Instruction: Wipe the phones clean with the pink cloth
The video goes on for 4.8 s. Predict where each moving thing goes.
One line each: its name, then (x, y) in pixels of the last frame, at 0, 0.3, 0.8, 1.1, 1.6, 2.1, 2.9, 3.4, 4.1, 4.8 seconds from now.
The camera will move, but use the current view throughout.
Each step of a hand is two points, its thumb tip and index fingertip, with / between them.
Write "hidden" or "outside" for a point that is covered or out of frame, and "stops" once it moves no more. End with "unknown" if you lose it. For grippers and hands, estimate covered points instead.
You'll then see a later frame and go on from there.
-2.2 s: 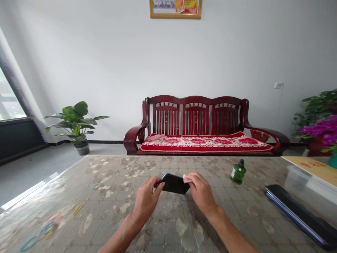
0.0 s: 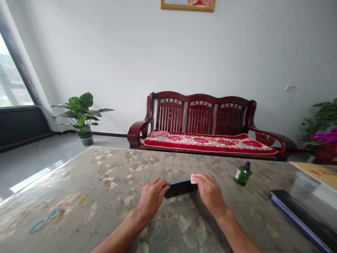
black smartphone with blue edges: (180, 188) (176, 190) (179, 189) (179, 189) (179, 189) (181, 188) (194, 184) (193, 179) (187, 181) (189, 185)
small pink cloth: (194, 179) (180, 183) (189, 180) (189, 180) (190, 180) (198, 176) (199, 180) (200, 170) stops
left hand: (167, 185)/(169, 188) (167, 186)/(169, 189) (167, 186)/(169, 189) (167, 186)/(168, 189) (167, 186)/(169, 190) (166, 186)/(171, 188) (191, 180)/(189, 183) (188, 176)/(190, 177) (178, 178)/(180, 178) (182, 174)/(185, 173)
right hand: (197, 180)/(191, 180) (183, 185)/(178, 185) (192, 182)/(186, 182) (192, 180)/(186, 181) (194, 180)/(187, 180) (198, 178)/(196, 175) (199, 180)/(197, 178) (204, 173)/(198, 169) stops

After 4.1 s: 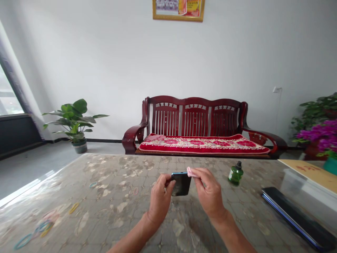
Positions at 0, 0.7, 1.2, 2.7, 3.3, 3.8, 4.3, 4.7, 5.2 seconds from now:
black smartphone with blue edges: (181, 184) (182, 188) (182, 189) (178, 186) (174, 197) (173, 203) (181, 200) (176, 203) (178, 200)
small pink cloth: (191, 172) (191, 173) (187, 174) (186, 178) (179, 192) (172, 196) (192, 190) (176, 196) (185, 191)
left hand: (172, 181)/(173, 181) (175, 177)/(178, 176) (176, 176)/(179, 177) (166, 177)/(166, 178) (170, 192)/(171, 195) (168, 197)/(170, 200) stops
right hand: (196, 176)/(189, 172) (196, 175)/(188, 171) (192, 176)/(183, 173) (184, 181)/(182, 177) (178, 192)/(175, 194) (175, 199)/(169, 199) (196, 193)/(189, 191) (181, 199)/(173, 195) (190, 192)/(185, 195)

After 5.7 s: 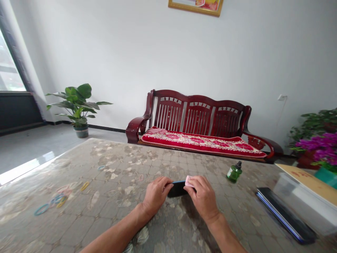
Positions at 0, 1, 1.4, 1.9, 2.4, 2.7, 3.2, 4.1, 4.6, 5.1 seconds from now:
black smartphone with blue edges: (179, 189) (184, 189) (177, 193) (182, 189) (183, 187) (179, 191) (184, 202) (185, 206) stops
small pink cloth: (188, 181) (195, 180) (177, 186) (193, 182) (203, 180) (194, 184) (191, 184) (185, 199) (182, 190) (180, 190)
left hand: (170, 184)/(172, 186) (170, 186)/(172, 187) (171, 186)/(172, 188) (170, 186)/(171, 187) (168, 183)/(169, 185) (166, 189)/(168, 188) (170, 218)/(178, 202) (179, 225)/(182, 221) (179, 227)/(181, 223) (180, 229)/(180, 224)
right hand: (187, 184)/(187, 184) (198, 182)/(192, 180) (180, 188)/(175, 184) (198, 182)/(192, 180) (204, 181)/(200, 178) (197, 185)/(192, 183) (193, 184)/(188, 186) (190, 198)/(185, 205) (187, 189)/(182, 194) (184, 188)/(180, 194)

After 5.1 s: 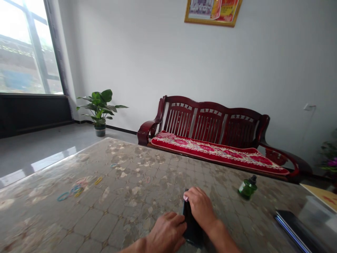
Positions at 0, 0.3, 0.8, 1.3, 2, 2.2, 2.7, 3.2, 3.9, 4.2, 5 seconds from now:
small pink cloth: (186, 197) (187, 194) (191, 195) (193, 202) (196, 193) (194, 198) (193, 193) (193, 191) (191, 203) (190, 195) (193, 200)
right hand: (190, 197)/(185, 202) (192, 195)/(187, 200) (195, 196)/(190, 200) (198, 202)/(192, 205) (200, 194)/(193, 195) (199, 198)/(192, 200) (196, 193)/(190, 196) (197, 191)/(190, 194) (196, 202)/(191, 207) (194, 195)/(189, 200) (199, 201)/(193, 205)

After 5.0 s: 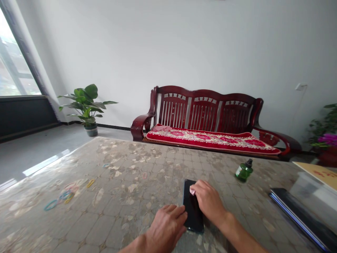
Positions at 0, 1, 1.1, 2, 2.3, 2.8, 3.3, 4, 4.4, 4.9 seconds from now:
black smartphone with blue edges: (193, 207) (192, 208) (190, 208) (192, 204) (192, 204) (192, 205) (186, 201) (182, 196) (182, 196) (179, 197)
small pink cloth: (192, 190) (185, 189) (185, 199) (192, 189) (192, 189) (193, 191) (191, 196) (191, 197) (185, 201) (183, 192)
left hand: (184, 227)/(187, 224) (184, 226)/(186, 225) (185, 227)/(185, 226) (178, 226)/(187, 223) (175, 188)/(191, 182) (183, 188)/(194, 188) (171, 209)/(177, 185) (175, 212)/(172, 194) stops
right hand: (197, 190)/(192, 194) (189, 187)/(185, 193) (189, 196)/(185, 202) (196, 189)/(191, 192) (196, 189)/(191, 192) (197, 191)/(192, 195) (196, 195)/(192, 200) (197, 196)/(191, 200) (190, 200)/(185, 205) (189, 192)/(184, 197)

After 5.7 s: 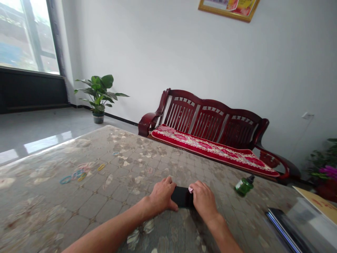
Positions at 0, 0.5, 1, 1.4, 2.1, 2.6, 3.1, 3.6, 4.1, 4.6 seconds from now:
black smartphone with blue edges: (183, 197) (182, 197) (183, 197) (185, 197) (186, 197) (189, 197) (188, 191) (192, 191) (191, 199) (194, 207)
small pink cloth: (191, 189) (189, 192) (189, 196) (189, 205) (195, 203) (207, 199) (198, 191) (213, 193) (212, 196) (212, 198)
left hand: (177, 214)/(174, 191) (176, 213)/(174, 192) (176, 212)/(174, 192) (176, 210)/(173, 191) (177, 208)/(174, 192) (177, 205)/(174, 193) (180, 194)/(173, 194) (180, 196)/(174, 195) (176, 205)/(178, 192) (176, 206)/(182, 195)
right hand: (194, 188)/(190, 194) (194, 192)/(189, 196) (195, 195)/(189, 199) (194, 204)/(189, 209) (200, 203)/(194, 207) (205, 196)/(204, 201) (203, 194)/(196, 193) (217, 195)/(210, 194) (218, 199)/(210, 198) (216, 200)/(212, 198)

